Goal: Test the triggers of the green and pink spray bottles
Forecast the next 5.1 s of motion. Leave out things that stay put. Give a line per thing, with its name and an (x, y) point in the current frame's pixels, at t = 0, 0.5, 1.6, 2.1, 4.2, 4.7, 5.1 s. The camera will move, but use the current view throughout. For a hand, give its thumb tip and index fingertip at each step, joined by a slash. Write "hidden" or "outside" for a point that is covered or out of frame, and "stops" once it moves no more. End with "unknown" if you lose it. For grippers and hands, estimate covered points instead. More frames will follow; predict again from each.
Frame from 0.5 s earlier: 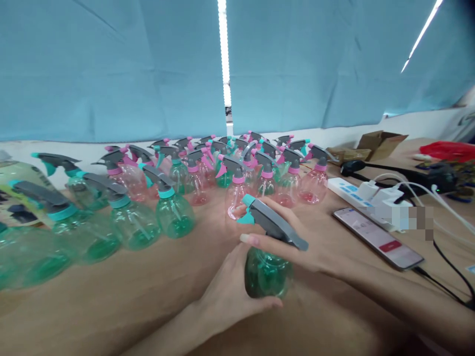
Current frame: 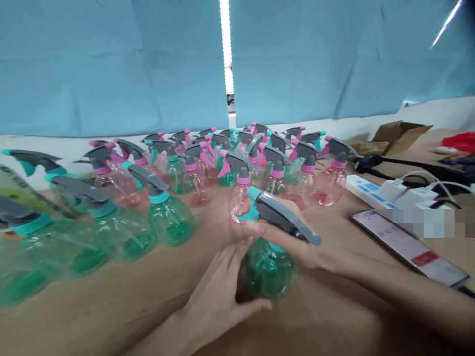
green spray bottle: (272, 259) (264, 247) (262, 251) (262, 252) (267, 252) stops
left hand: (269, 304)/(256, 243) (246, 286)/(248, 249) (247, 288)/(247, 258) stops
right hand: (253, 224)/(262, 231) (251, 215)/(269, 229) (249, 222)/(230, 206) (250, 225)/(232, 213) (252, 227)/(249, 226) (253, 231)/(247, 221) (252, 232)/(246, 220)

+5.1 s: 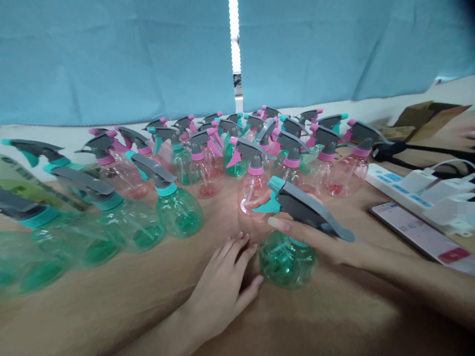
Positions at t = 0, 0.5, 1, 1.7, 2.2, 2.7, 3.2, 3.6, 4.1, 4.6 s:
right hand: (271, 228)/(262, 214) (272, 228)/(261, 213) (270, 226)/(260, 215) (275, 230)/(286, 231) (273, 229)/(261, 217) (272, 229)/(269, 215) (272, 221)/(263, 213) (269, 222)/(264, 211) (273, 223)/(271, 214) (271, 225)/(267, 212)

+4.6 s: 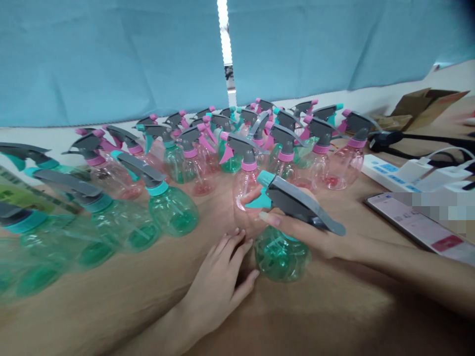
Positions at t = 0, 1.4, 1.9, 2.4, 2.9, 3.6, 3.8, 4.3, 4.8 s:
green spray bottle: (284, 244) (285, 248) (284, 249) (284, 249) (286, 251) (287, 252) (287, 255) (284, 256) (272, 247)
left hand: (254, 271)/(254, 245) (253, 271)/(254, 244) (254, 272)/(254, 244) (253, 271)/(254, 243) (253, 271)/(255, 245) (253, 270)/(254, 245) (253, 271)/(254, 245) (253, 271)/(253, 243) (239, 279)/(240, 254)
right hand: (261, 222)/(258, 209) (258, 227)/(249, 213) (261, 221)/(297, 234) (261, 224)/(288, 230) unknown

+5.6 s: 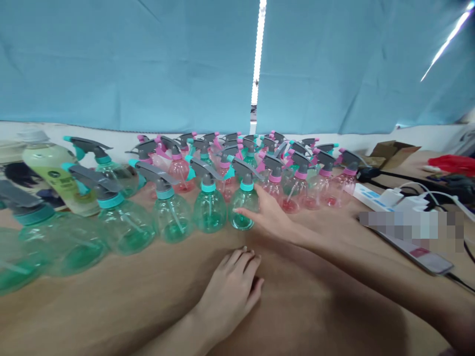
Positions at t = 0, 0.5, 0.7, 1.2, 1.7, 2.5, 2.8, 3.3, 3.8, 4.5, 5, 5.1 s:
pink spray bottle: (273, 188) (273, 188) (273, 188) (273, 188) (273, 190) (315, 229) (338, 234) (325, 225) (319, 223) stops
left hand: (257, 279)/(262, 261) (257, 278)/(263, 257) (257, 277)/(262, 255) (256, 275)/(260, 255) (253, 273)/(257, 251) (252, 261)/(254, 244) (258, 254)/(259, 239) (266, 252)/(267, 238) (266, 254)/(268, 240) (267, 257)/(271, 241) stops
right hand: (236, 210)/(245, 187) (234, 202)/(242, 177) (236, 205)/(248, 176) (281, 203)/(275, 198) (269, 192)/(278, 175) (310, 218)/(313, 208) (324, 219)/(311, 190) (311, 202)/(300, 188) (307, 200)/(297, 187) (308, 202)/(298, 186) (310, 202)/(302, 189) (307, 202)/(299, 190)

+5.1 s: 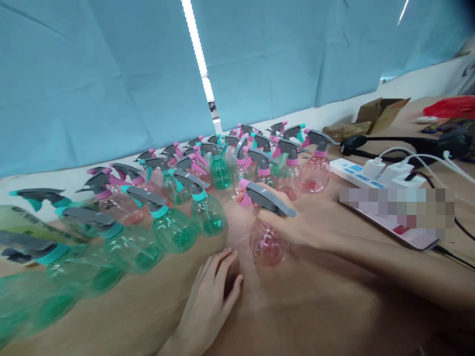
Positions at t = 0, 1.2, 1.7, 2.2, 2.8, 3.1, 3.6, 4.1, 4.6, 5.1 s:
right hand: (259, 212)/(246, 202) (249, 208)/(261, 214) (248, 210)/(253, 211) unknown

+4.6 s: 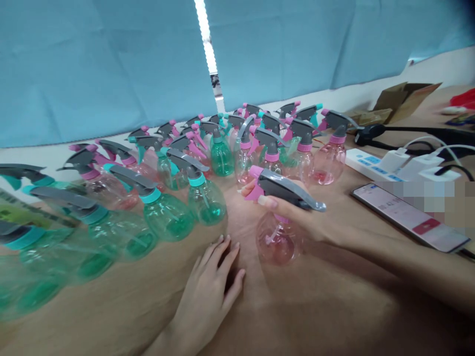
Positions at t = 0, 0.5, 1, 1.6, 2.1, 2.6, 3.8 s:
pink spray bottle: (278, 229) (268, 227) (254, 226) (257, 227) (259, 227) stops
right hand: (257, 202)/(254, 204) (250, 200)/(256, 206) (245, 206)/(248, 209) (248, 209)/(251, 216) (250, 208)/(250, 209) (253, 208)/(242, 204) (249, 209)/(235, 201)

